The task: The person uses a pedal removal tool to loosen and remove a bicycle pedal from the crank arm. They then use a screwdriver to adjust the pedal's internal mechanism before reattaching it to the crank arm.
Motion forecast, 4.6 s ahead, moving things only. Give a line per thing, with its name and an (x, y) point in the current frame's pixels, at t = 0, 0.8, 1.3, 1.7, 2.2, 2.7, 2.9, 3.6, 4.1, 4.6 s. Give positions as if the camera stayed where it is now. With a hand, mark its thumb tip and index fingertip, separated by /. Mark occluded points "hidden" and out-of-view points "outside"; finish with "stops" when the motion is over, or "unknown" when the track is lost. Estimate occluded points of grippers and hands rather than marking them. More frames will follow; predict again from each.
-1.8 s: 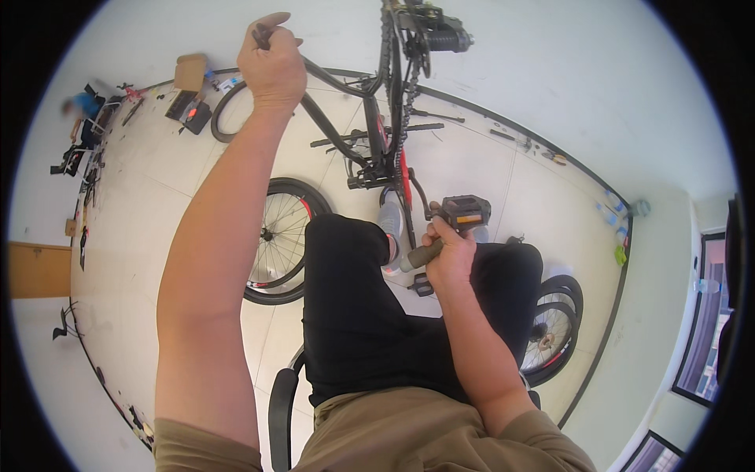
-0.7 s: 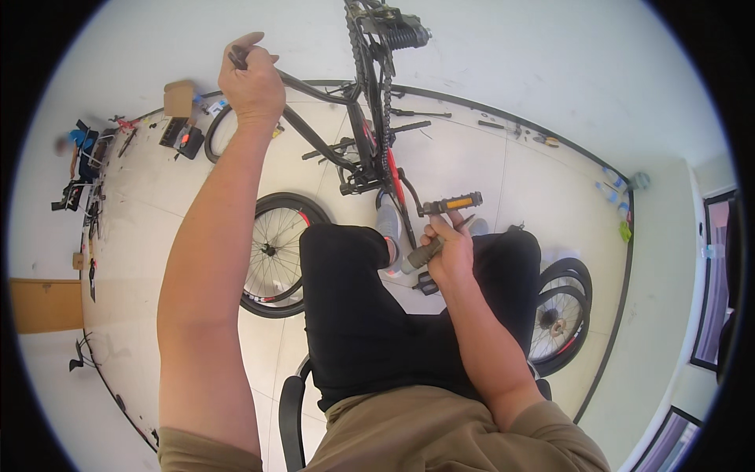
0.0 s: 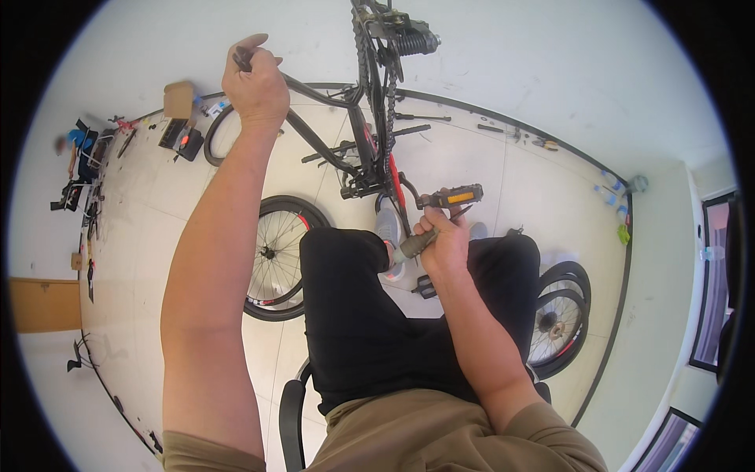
black pedal with orange reflector: (457, 197) (453, 232) (447, 233) (446, 234) (450, 234) (450, 234) (449, 234) (451, 228) (446, 233) (452, 223)
gray-handled screwdriver: (421, 242) (419, 273) (411, 262) (412, 262) (412, 267) (408, 263) (405, 271) (405, 265) (404, 260) (408, 271)
right hand: (428, 208)/(442, 190) (429, 239)/(440, 239) (423, 238)/(427, 240) (423, 234)/(421, 232) (426, 237)/(425, 237) (425, 236)/(423, 234) (426, 239)/(423, 234) (422, 231)/(421, 234) (422, 231)/(421, 235) (427, 233)/(421, 228)

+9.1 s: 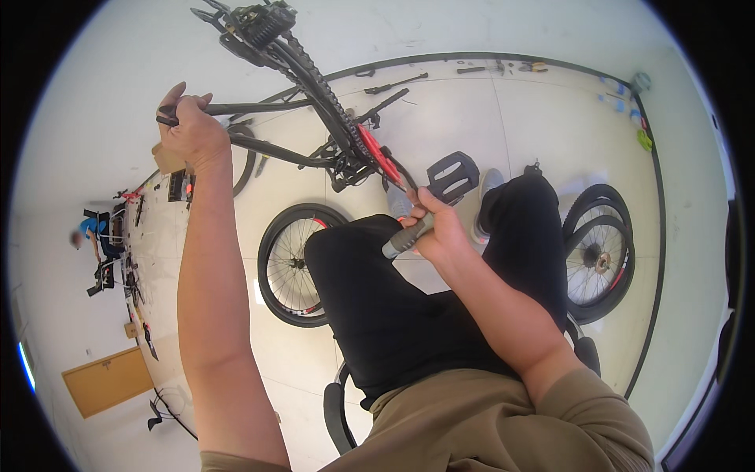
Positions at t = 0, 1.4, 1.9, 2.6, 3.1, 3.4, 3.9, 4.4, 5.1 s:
black pedal with orange reflector: (452, 177) (451, 171) (451, 172) (449, 171) (454, 180) (449, 169) (442, 161) (448, 169) (452, 175)
right hand: (421, 186)/(418, 188) (422, 188)/(427, 194) (419, 188)/(425, 192) (420, 186)/(415, 184) (421, 193)/(426, 197) (417, 184)/(416, 185) (415, 182)/(408, 173) (416, 183)/(419, 186) (421, 189)/(428, 194)

